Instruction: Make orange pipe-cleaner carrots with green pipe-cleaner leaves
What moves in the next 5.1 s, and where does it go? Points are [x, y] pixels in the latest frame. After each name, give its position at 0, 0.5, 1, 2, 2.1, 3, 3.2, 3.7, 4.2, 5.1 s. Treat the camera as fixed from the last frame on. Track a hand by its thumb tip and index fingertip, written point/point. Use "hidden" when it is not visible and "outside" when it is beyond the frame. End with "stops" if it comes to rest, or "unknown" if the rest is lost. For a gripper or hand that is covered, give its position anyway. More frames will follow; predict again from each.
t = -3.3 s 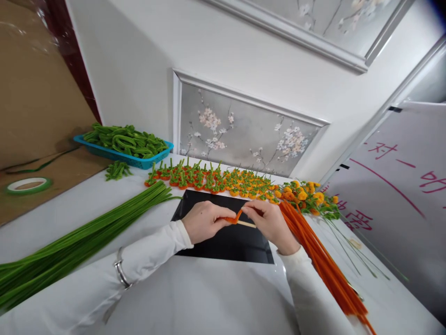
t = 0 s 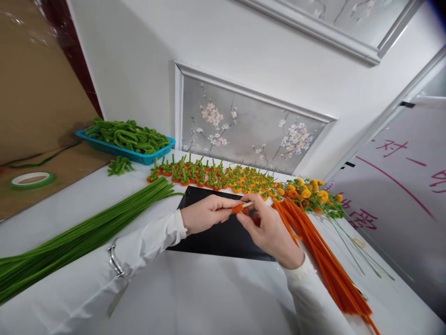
orange pipe cleaner: [238, 208] [238, 208] [238, 208] [237, 199] [235, 202] [240, 219] [238, 215] [234, 212] [239, 218] [234, 213]
thin wooden stick: [245, 205] [245, 205] [245, 205] [239, 191] [236, 193] [248, 221] [248, 216] [238, 206] [246, 221] [239, 212]
left hand: [236, 214]/[251, 208] [234, 214]/[251, 206] [234, 215]/[250, 204] [235, 202]/[240, 203] [232, 199]/[237, 200] [236, 220]/[241, 221] [236, 216]/[241, 217] [227, 207]/[236, 203] [233, 219]/[242, 221] [229, 211]/[237, 211]
right hand: [243, 215]/[241, 202] [241, 212]/[240, 205] [241, 213]/[239, 204] [250, 209]/[246, 201] [247, 213]/[245, 220] [247, 205]/[249, 213] [245, 212]/[252, 225] [242, 225]/[249, 239] [247, 207]/[247, 210] [245, 220]/[243, 231]

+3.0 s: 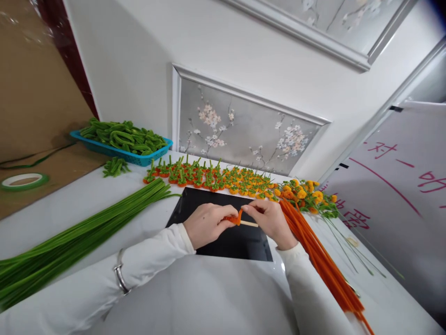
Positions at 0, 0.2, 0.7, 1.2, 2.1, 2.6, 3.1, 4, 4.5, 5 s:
orange pipe cleaner: [237, 221] [235, 216] [231, 214] [236, 220] [231, 214] [235, 223] [233, 217] [231, 216] [235, 225] [231, 204]
thin wooden stick: [245, 222] [245, 217] [236, 207] [243, 222] [236, 213] [244, 224] [244, 217] [236, 212] [243, 227] [234, 198]
left hand: [233, 221]/[238, 222] [233, 217]/[238, 218] [224, 208]/[233, 204] [230, 220]/[239, 222] [227, 212]/[234, 212] [229, 224]/[238, 225] [231, 222]/[244, 215] [228, 213]/[233, 214] [234, 225]/[237, 227] [231, 205]/[234, 209]
right hand: [244, 206]/[246, 214] [242, 213]/[249, 226] [239, 226]/[245, 239] [244, 208]/[244, 211] [242, 221]/[240, 232] [243, 212]/[242, 217] [243, 218]/[246, 229] [243, 220]/[238, 228] [243, 213]/[246, 221] [241, 217]/[236, 213]

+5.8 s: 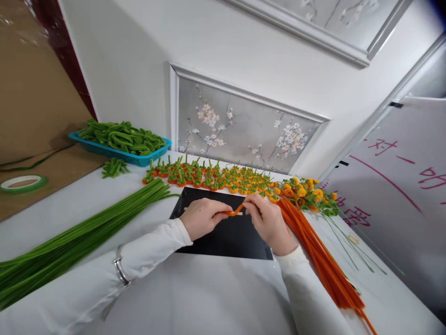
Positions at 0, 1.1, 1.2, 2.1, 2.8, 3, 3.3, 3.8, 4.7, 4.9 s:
orange pipe cleaner: [233, 213] [227, 202] [227, 204] [230, 213] [226, 203] [227, 209] [231, 217] [227, 209] [227, 212] [229, 208]
thin wooden stick: [239, 214] [232, 200] [232, 202] [241, 214] [233, 200] [233, 208] [238, 217] [239, 207] [235, 209] [240, 206]
left hand: [228, 214]/[234, 212] [224, 203]/[232, 203] [225, 206]/[232, 207] [233, 217]/[238, 216] [228, 205]/[234, 206] [227, 211]/[233, 211] [231, 218]/[236, 223] [233, 214]/[239, 210] stops
right hand: [247, 204]/[243, 206] [240, 216]/[234, 218] [241, 215]/[234, 214] [243, 214]/[242, 226] [241, 213]/[236, 215] [238, 214]/[235, 217] [240, 209]/[237, 214] [240, 212]/[237, 223] [237, 209]/[236, 218] [240, 209]/[238, 215]

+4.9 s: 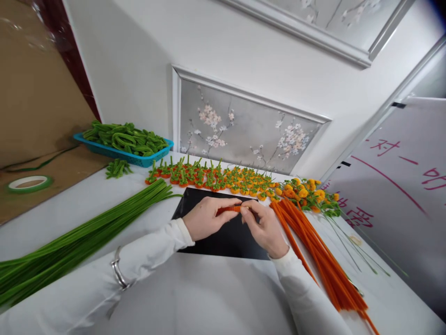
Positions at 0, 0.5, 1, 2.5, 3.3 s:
left hand: [235, 213]/[241, 209] [232, 214]/[231, 225] unknown
right hand: [242, 210]/[239, 215] [241, 213]/[237, 218] [238, 219]/[235, 208] [239, 215]/[237, 213] [242, 215]/[238, 214]

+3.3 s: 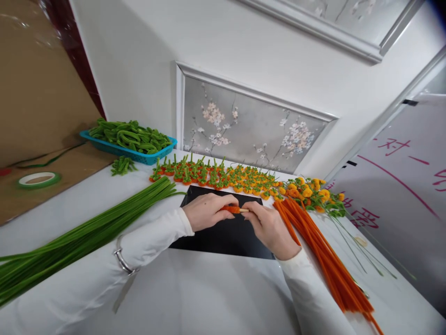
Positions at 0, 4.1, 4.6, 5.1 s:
orange pipe cleaner: [232, 209] hidden [217, 211] [219, 192]
green pipe cleaner: hidden [88, 223] [213, 172] [258, 204]
right hand: [246, 212]/[241, 211] [112, 212]/[105, 212] [225, 182]/[208, 172] [263, 206]/[256, 207]

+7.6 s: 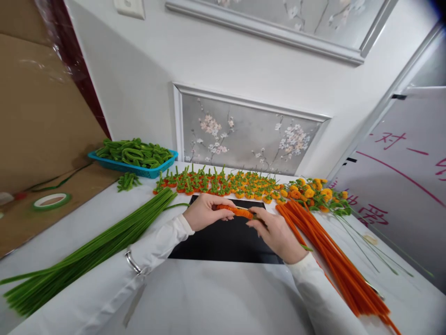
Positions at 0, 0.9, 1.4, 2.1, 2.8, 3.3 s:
orange pipe cleaner: [236, 211] [234, 212] [235, 211] [236, 218] [228, 206] [227, 203]
green pipe cleaner: [256, 217] [251, 218] [252, 216] [254, 218] [250, 206] [251, 204]
left hand: [233, 214]/[237, 209] [233, 216]/[238, 211] [234, 213]/[236, 210] [233, 229]/[241, 218] [228, 214]/[236, 204] [226, 207]/[230, 198]
right hand: [251, 220]/[249, 217] [250, 219]/[245, 220] [256, 216]/[250, 219] [255, 217]/[249, 218] [269, 213]/[257, 212] [262, 218]/[252, 216]

